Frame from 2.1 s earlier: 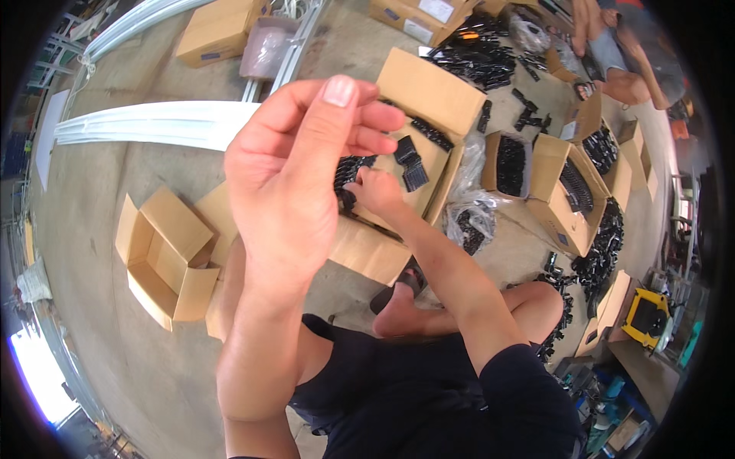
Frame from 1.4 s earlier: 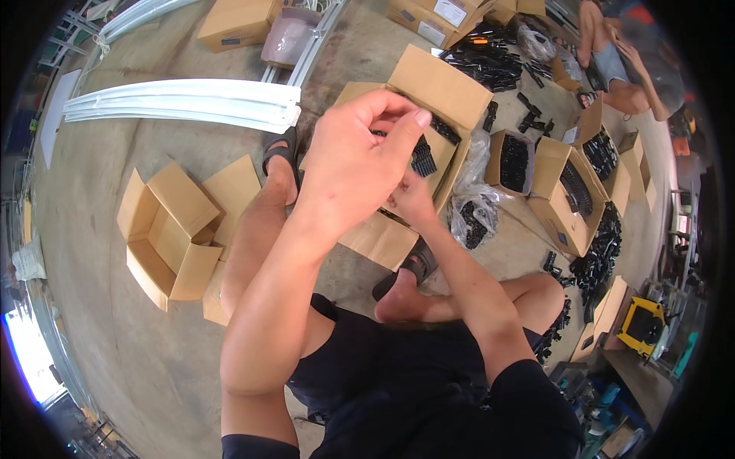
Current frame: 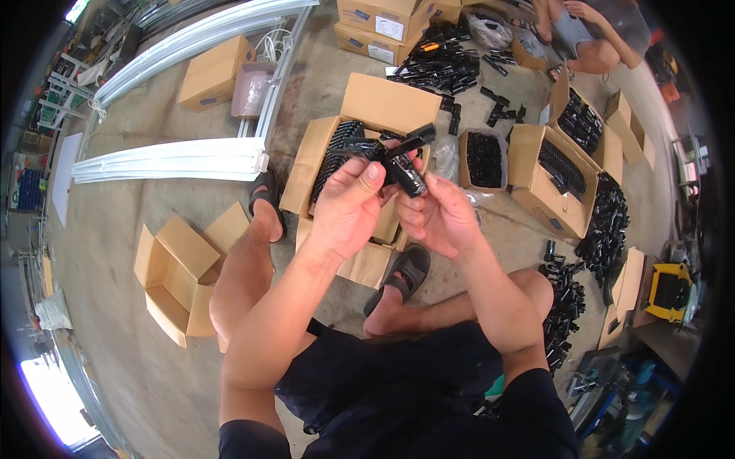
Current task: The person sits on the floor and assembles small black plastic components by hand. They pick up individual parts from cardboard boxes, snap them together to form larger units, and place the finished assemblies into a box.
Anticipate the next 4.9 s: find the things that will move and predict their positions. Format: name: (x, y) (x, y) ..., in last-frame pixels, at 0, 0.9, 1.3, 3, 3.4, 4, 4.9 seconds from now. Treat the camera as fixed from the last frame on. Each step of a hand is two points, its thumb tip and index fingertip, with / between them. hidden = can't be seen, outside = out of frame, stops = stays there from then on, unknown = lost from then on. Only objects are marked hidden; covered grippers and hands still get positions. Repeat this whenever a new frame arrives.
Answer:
black angled clamp half: (367, 150) hidden hidden hidden hidden (245, 171) (419, 162)
black angled clamp half: (405, 156) (363, 153) hidden hidden hidden (293, 194) (474, 181)
open cardboard box of black clamp parts: (356, 172) (356, 172) (375, 177) (405, 155) (402, 157) (372, 195) (383, 170)
left hand: (369, 161)/(386, 143) (358, 131)/(370, 132) (229, 149)/(243, 161) unknown
right hand: (432, 171)/(416, 189) (397, 240)/(383, 211) (396, 217)/(401, 220) (403, 200)/(412, 204) (405, 202)/(412, 205) (389, 243)/(376, 228) (471, 193)/(476, 169)

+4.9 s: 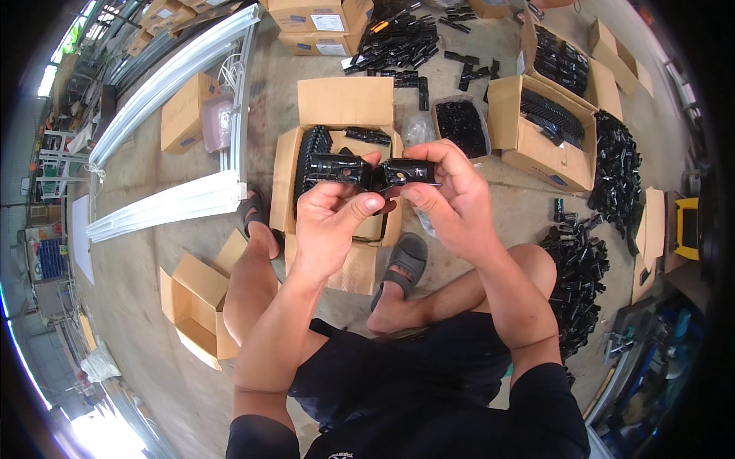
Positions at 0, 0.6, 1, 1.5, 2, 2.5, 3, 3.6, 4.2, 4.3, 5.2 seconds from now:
black angled clamp half: (339, 170) (336, 185) (337, 192) (339, 203) (338, 203) (335, 202) (330, 219) (333, 219) (332, 214) (333, 214) (338, 209)
black angled clamp half: (407, 172) (404, 184) (409, 187) (409, 195) (406, 194) (402, 187) (400, 189) (403, 187) stops
left hand: (377, 197)/(374, 159) (378, 212)/(374, 170) (379, 211)/(374, 174) (379, 215)/(373, 174) (377, 213)/(369, 173) (377, 213)/(370, 184) (369, 211)/(357, 174) (375, 212)/(360, 180) (377, 214)/(365, 188) (377, 215)/(364, 188) (376, 208)/(362, 171)
right hand: (406, 188)/(408, 157) (399, 203)/(406, 162) (403, 210)/(415, 165) (406, 220)/(413, 170) (405, 216)/(410, 169) (399, 208)/(414, 185) (398, 210)/(435, 192) (399, 209)/(432, 160) (399, 207)/(428, 159) (400, 206)/(429, 159) (404, 203)/(426, 159)

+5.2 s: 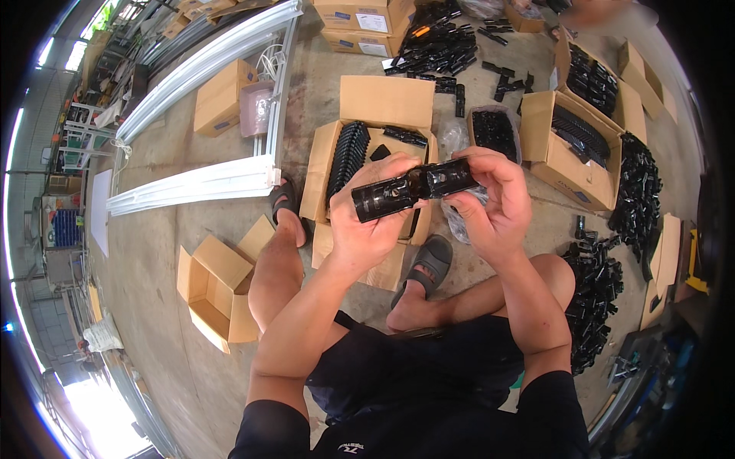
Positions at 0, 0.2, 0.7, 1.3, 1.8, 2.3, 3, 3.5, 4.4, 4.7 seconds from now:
black angled clamp half: (385, 196) (381, 196) (386, 189) (388, 188) (386, 166) (386, 169) (390, 172) (394, 174) (370, 167) (396, 178)
black angled clamp half: (449, 178) (451, 184) (456, 190) (453, 188) (431, 167) (428, 165) (428, 172) (428, 173) (398, 153) (417, 176)
left hand: (420, 200)/(412, 163) (423, 207)/(416, 168) (425, 211)/(423, 175) (422, 207)/(422, 178) (416, 186)/(426, 180) (404, 180)/(422, 184) (402, 183)/(426, 192) (401, 182)/(429, 193) (371, 167)/(407, 162) (379, 186)/(428, 181)
right hand: (448, 196)/(471, 157) (447, 208)/(463, 155) (449, 213)/(458, 167) (453, 210)/(454, 164) (460, 187)/(452, 149) (468, 176)/(456, 154) (470, 183)/(461, 161) (465, 188)/(458, 161) (431, 207)/(455, 146) (419, 223)/(438, 181)

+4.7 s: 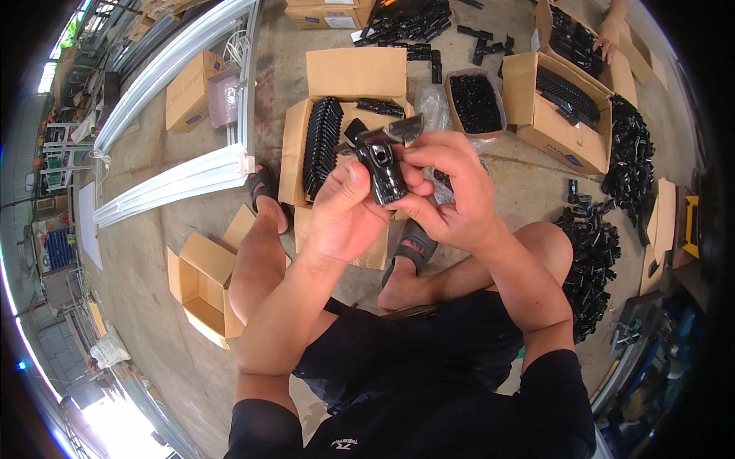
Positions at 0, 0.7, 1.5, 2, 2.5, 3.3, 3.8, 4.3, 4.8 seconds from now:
black angled clamp half: (361, 153) (365, 156) (330, 159) (287, 153) (270, 153) (353, 149) (381, 142) (360, 107) (288, 127)
black angled clamp half: (385, 148) (395, 160) (351, 133) (310, 121) (312, 130) (409, 147) (421, 155) (399, 129) (322, 142)
left hand: (341, 163)/(400, 152) (360, 181)/(412, 160) (325, 166)/(372, 146) (281, 160)/(333, 131) (290, 167)/(329, 130) (395, 182)/(393, 164) (403, 183)/(382, 137) (378, 149)/(348, 119) (308, 169)/(294, 148)
right hand: (393, 201)/(408, 151) (399, 197)/(408, 146) (485, 310)/(514, 254) outside/(537, 443) outside/(545, 439) (437, 191)/(431, 138) (409, 173)/(407, 139) (452, 144)/(458, 150) (472, 123)/(475, 117)

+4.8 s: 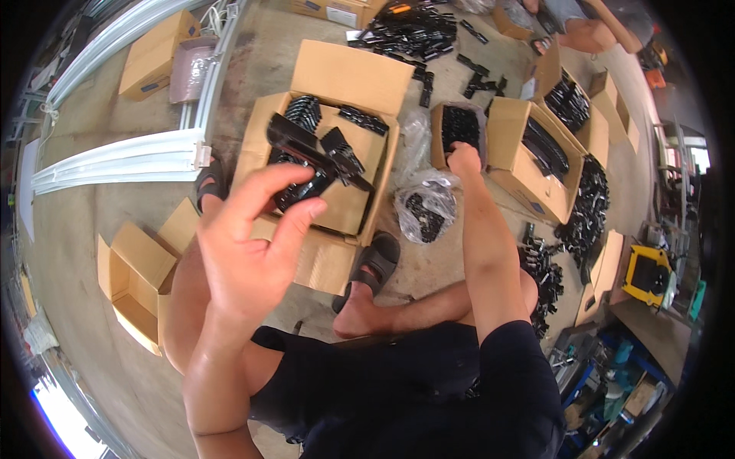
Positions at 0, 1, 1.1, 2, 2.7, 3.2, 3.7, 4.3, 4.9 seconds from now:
black angled clamp half: (299, 140) (365, 178) (365, 183) hidden hidden hidden hidden (98, 233) (216, 324)
black angled clamp half: (342, 172) (385, 170) (386, 174) (393, 183) (400, 186) (406, 182) (410, 180) (117, 212) (228, 318)
thin black screw: hidden (421, 188) (411, 197) (381, 190) (388, 188) hidden hidden hidden hidden
left hand: (316, 203)/(302, 172) (367, 193)/(367, 129) (365, 197)/(367, 131) (373, 207)/(377, 140) (380, 211)/(390, 146) (382, 212)/(399, 150) (386, 210)/(399, 152) (106, 249)/(92, 228) (224, 331)/(222, 326)
right hand: (448, 153)/(451, 148) (433, 195)/(439, 180) (419, 200)/(424, 189) (404, 199)/(394, 183) (401, 200)/(400, 186) (413, 201)/(407, 191) (415, 197)/(404, 185) (424, 194)/(415, 181) (328, 264)/(324, 259)

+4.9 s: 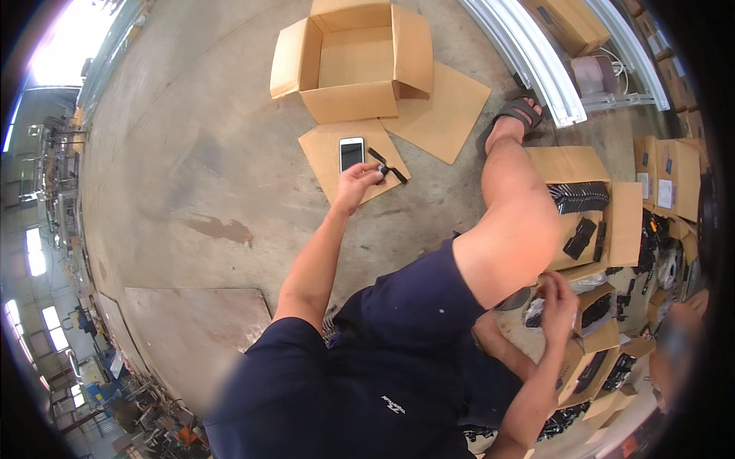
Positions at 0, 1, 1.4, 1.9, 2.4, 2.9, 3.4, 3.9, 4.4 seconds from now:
black angled clamp half: (378, 161) (324, 144) (317, 149) (385, 43) (687, 236) (666, 271) (655, 272) (644, 282) (644, 289)
black angled clamp half: (394, 173) (335, 147) (330, 150) (409, 41) (685, 248) (661, 291) (651, 291) (639, 300) (637, 310)
small black nut: hidden hidden hidden hidden hidden hidden (617, 289) (629, 309) (632, 315)
left hand: (377, 174)/(377, 167) (323, 154)/(324, 148) (318, 158)/(319, 153) (376, 64)/(391, 47) (680, 247)/(677, 233) (657, 285)/(659, 275) (648, 286)/(647, 275) (635, 297)/(636, 284) (632, 308)/(636, 291)
right hand: (549, 281)/(546, 275) (363, 167)/(369, 149) (384, 189)/(395, 173) (569, 276)/(567, 269) (545, 304)/(542, 306) (543, 297)/(541, 295) (612, 299)/(613, 291) (629, 315)/(630, 307) (632, 321)/(632, 313)

